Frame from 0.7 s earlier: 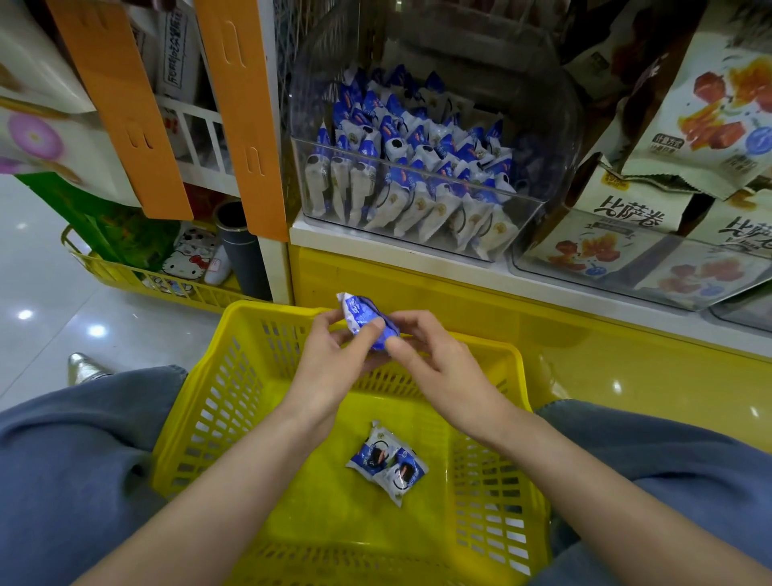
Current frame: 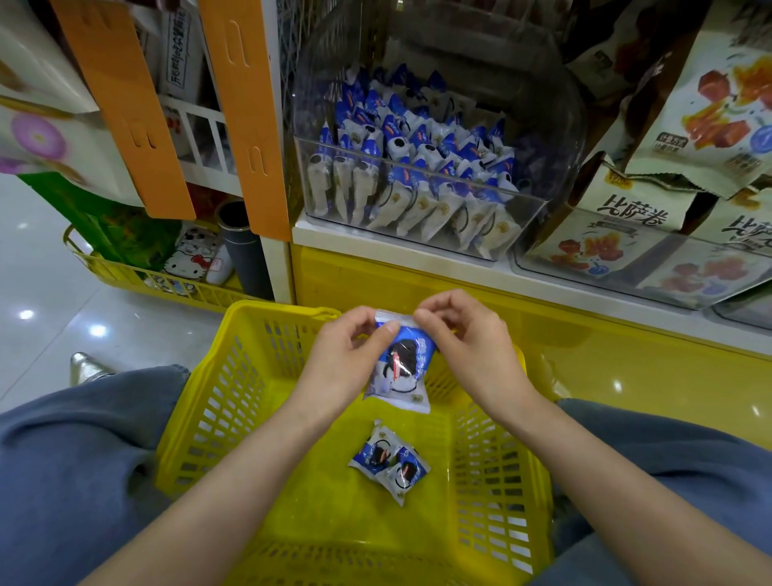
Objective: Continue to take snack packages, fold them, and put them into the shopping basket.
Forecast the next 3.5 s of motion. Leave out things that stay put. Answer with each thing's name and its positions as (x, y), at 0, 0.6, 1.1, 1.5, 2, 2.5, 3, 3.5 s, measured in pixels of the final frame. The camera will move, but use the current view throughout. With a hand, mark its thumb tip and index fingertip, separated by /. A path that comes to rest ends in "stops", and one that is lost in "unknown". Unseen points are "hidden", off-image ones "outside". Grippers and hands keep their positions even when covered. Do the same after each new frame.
blue and white cookie snack packet: (402, 361) (402, 314) (394, 295) (489, 144) (491, 63) hidden hidden hidden
left hand: (395, 320)/(397, 332) (374, 283)/(386, 279) (381, 234)/(408, 247) (398, 139)/(403, 127) (385, 156)/(387, 172) stops
right hand: (409, 311)/(415, 312) (399, 326)/(406, 284) (404, 304)/(403, 260) (501, 147)/(496, 128) (494, 60)/(511, 52) (453, 59)/(454, 71) (434, 105)/(439, 94) (405, 78)/(412, 77)

